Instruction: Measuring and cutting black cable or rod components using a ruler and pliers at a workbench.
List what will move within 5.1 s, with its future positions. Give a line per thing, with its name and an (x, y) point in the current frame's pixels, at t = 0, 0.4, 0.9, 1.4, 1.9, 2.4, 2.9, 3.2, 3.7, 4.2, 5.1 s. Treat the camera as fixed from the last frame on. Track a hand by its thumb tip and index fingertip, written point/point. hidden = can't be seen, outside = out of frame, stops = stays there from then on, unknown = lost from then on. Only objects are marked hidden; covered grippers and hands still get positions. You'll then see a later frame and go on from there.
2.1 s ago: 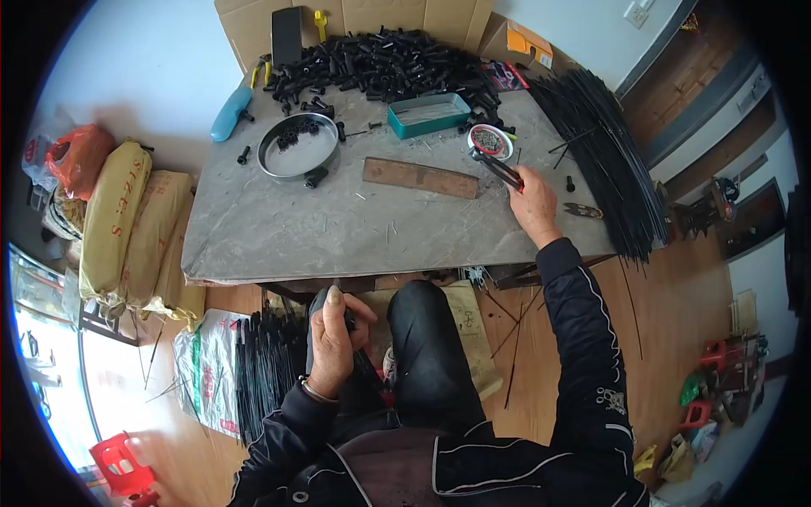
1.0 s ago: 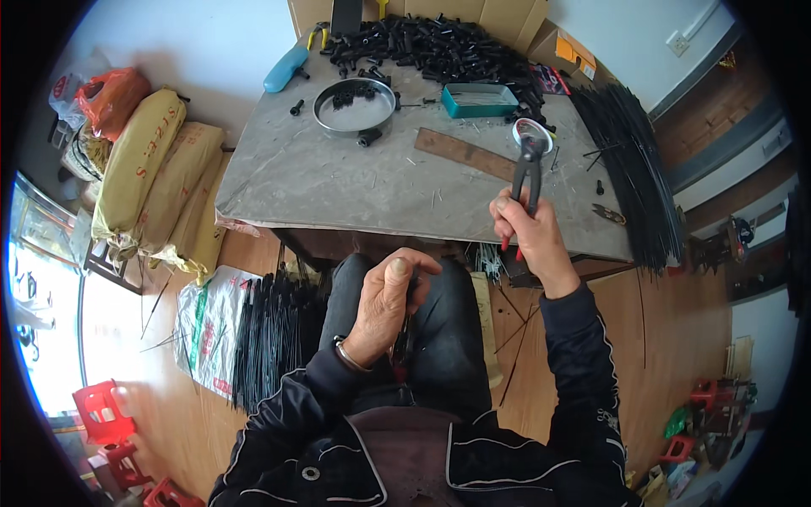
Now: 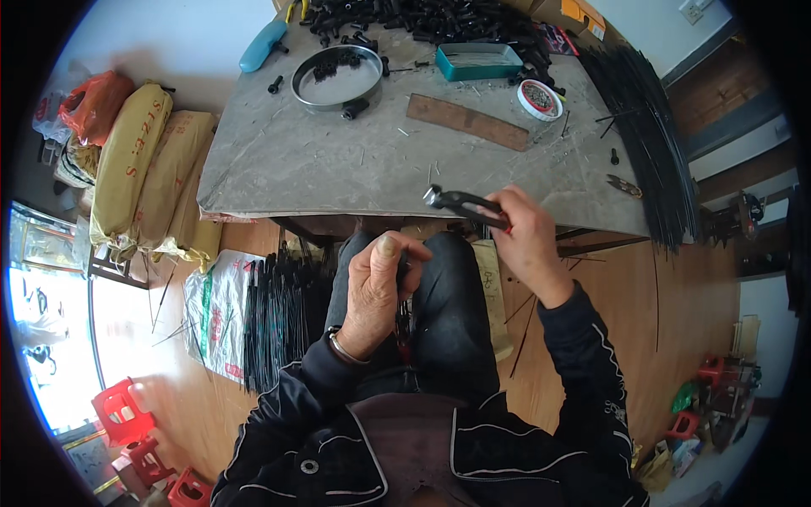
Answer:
red-handled end-cutting pliers: (484, 212) (502, 176) (551, 131) (542, 135) (537, 215) (456, 238) (436, 249) (406, 265) (412, 265) (413, 270) (422, 348)
tight bundle of black umbrella ribs: (404, 317) (383, 314) (401, 313) (404, 322) (408, 343) (410, 317) (382, 331) (369, 345) (368, 349) (370, 354) (361, 342)
left hand: (382, 235)/(421, 258) (351, 245)/(395, 265) (380, 239)/(417, 262) (385, 245)/(424, 270) (409, 269)/(448, 256) (400, 278)/(411, 242) (358, 268)/(396, 236) (349, 269)/(385, 237) (350, 272)/(387, 239) (353, 277)/(393, 243) (324, 236)/(390, 272)
right hand: (487, 213)/(493, 202) (510, 184)/(516, 173) (550, 142)/(558, 136) (550, 149)/(558, 141) (514, 208)/(506, 225) (420, 235)/(421, 234) (414, 247)/(407, 256) (389, 262)/(385, 266) (393, 262)/(390, 267) (395, 263)/(391, 267) (419, 358)/(402, 332)

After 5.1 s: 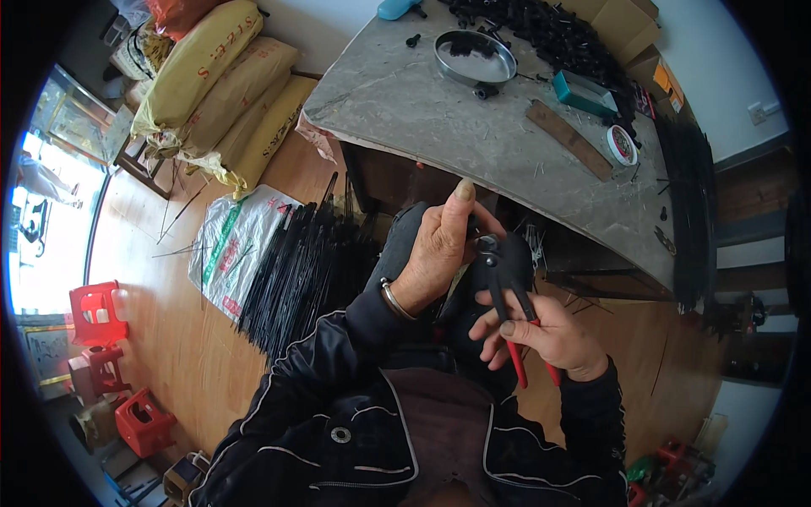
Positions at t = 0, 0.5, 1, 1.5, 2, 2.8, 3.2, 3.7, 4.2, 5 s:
red-handled end-cutting pliers: (513, 308) (543, 293) (566, 304) (549, 219) (593, 201) stops
tight bundle of black umbrella ribs: (454, 292) (477, 295) (481, 297) (448, 199) (303, 249) (298, 288) (311, 271) hidden hidden hidden
fanned bunch of black umbrella ribs: hidden hidden hidden hidden hidden hidden (705, 203) (703, 202) (718, 194) (628, 121)
left hand: (462, 180)/(495, 235) (489, 206)/(502, 257) (505, 204)/(508, 252) (350, 36)/(402, 42) (289, 211)/(285, 215) (292, 265)/(276, 263) (309, 253)/(295, 249) (329, 246)/(322, 241) (342, 240)/(341, 235) (627, 186)/(618, 170)
right hand: (505, 319)/(485, 295) (531, 304)/(535, 284) (550, 319)/(540, 318) (531, 230)/(550, 219) (631, 191)/(637, 193) (708, 219)/(723, 223) (702, 211)/(707, 212) (703, 202)/(708, 208) (712, 183)/(714, 191) (669, 180)/(676, 179)

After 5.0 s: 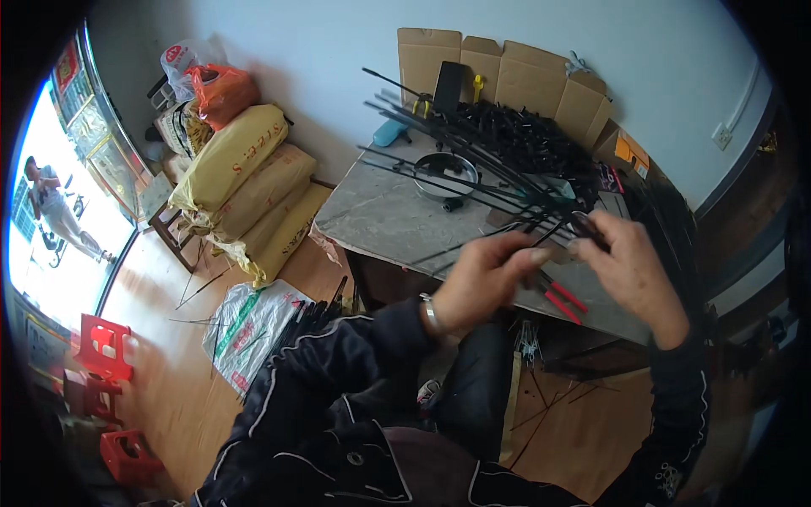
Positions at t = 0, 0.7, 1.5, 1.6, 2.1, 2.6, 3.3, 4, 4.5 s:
fanned bunch of black umbrella ribs: (539, 207) (549, 164) (529, 164) (537, 169) (562, 192) (653, 231) (547, 191) (526, 217) (496, 286)
left hand: (540, 258)/(541, 248) (576, 99)/(577, 140) (523, 101)/(541, 130) (536, 117)/(551, 144) (569, 159)/(578, 169) (531, 138)/(544, 162) (565, 170)/(571, 168) (538, 236)/(554, 236) (496, 305)/(509, 303)
right hand: (582, 243)/(593, 240) (533, 248)/(528, 257) (540, 236)/(520, 237) (545, 243)/(529, 245) (561, 253)/(550, 246) (660, 232)/(648, 238) (561, 267)/(569, 257) (529, 230)/(542, 184) (552, 240)/(553, 202)

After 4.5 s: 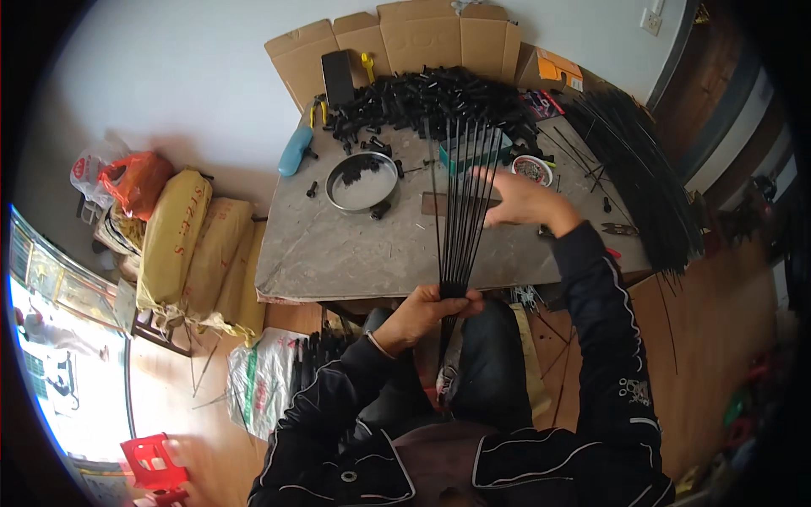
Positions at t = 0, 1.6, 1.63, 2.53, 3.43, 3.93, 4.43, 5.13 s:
fanned bunch of black umbrella ribs: (454, 281) (462, 242) (463, 241) (471, 247) (469, 248) (471, 254) stops
thin silver wire: hidden (454, 145) (455, 144) (505, 198) (502, 210) (505, 217) (500, 212) (502, 210)
left hand: (461, 301)/(474, 294) (493, 235)/(501, 226) (492, 232)/(501, 223) (493, 212)/(502, 211) (494, 219)/(503, 217) (502, 230)/(506, 215) (499, 242)/(501, 207) (499, 241)/(499, 210)
right hand: (499, 203)/(485, 161) (467, 144)/(471, 144) (468, 143)/(473, 143) (514, 206)/(510, 187) (515, 203)/(528, 196) (513, 210)/(531, 202) (499, 224)/(516, 209) (509, 214)/(520, 204)

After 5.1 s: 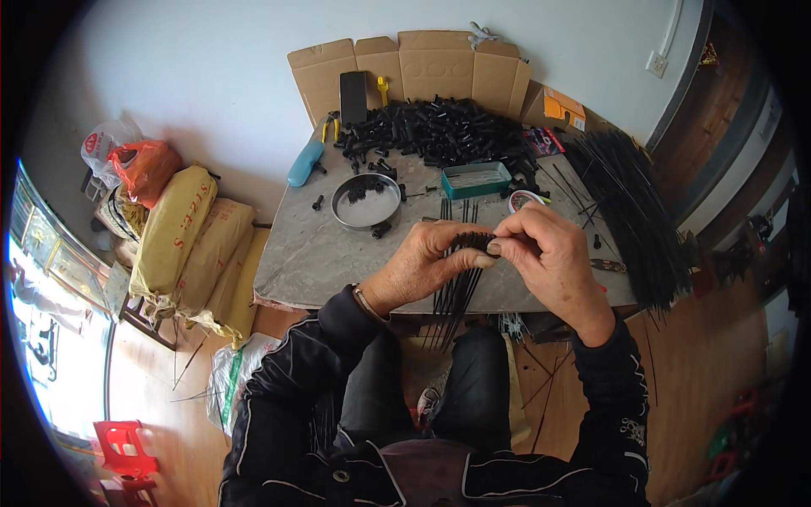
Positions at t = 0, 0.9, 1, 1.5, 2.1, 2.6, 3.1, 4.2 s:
thin silver wire: (493, 238) (492, 242) (492, 242) (492, 239) (494, 241) (494, 244) (490, 237) (471, 211)
left hand: (488, 267)/(490, 239) (491, 271)/(492, 240) (491, 270)/(492, 240) (490, 273)/(494, 238) (489, 278)/(493, 241) (492, 286)/(495, 247) (490, 280)/(488, 243) (477, 320)/(472, 266)
right hand: (498, 243)/(509, 235) (497, 244)/(514, 236) (493, 244)/(511, 235) (496, 244)/(514, 234) (485, 251)/(506, 238) (492, 254)/(506, 239) (491, 249)/(505, 237) (477, 209)/(487, 208)

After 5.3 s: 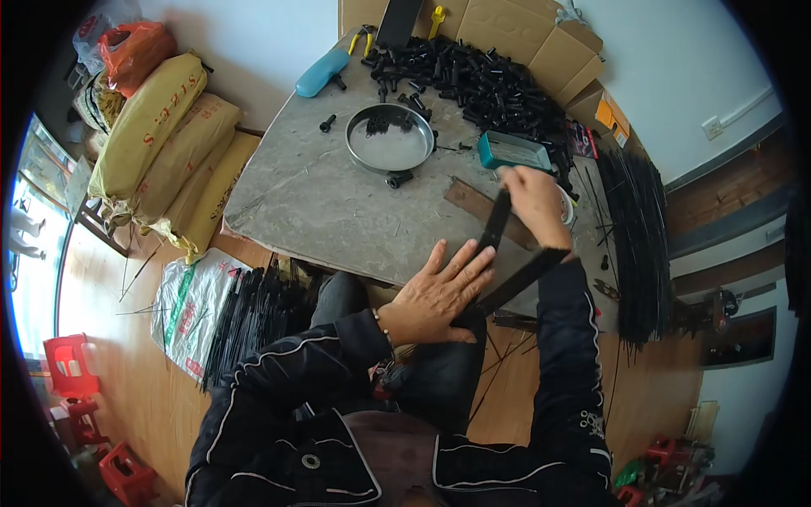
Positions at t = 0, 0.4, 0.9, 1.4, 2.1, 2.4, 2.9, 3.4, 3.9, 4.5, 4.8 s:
fanned bunch of black umbrella ribs: (474, 292) (474, 293) (476, 287) (478, 285) (479, 284) (473, 282) (505, 243) (519, 243) (489, 262) (488, 258) (504, 248)
right hand: (506, 173)/(511, 183) (513, 182)/(511, 180) (509, 194)/(505, 185) (498, 203)/(495, 192) (513, 186)/(507, 177) (538, 160)/(531, 157) (476, 195)/(472, 186) (510, 188)/(506, 176) (506, 179)/(502, 168) (508, 178)/(506, 174) (534, 145)/(532, 140)

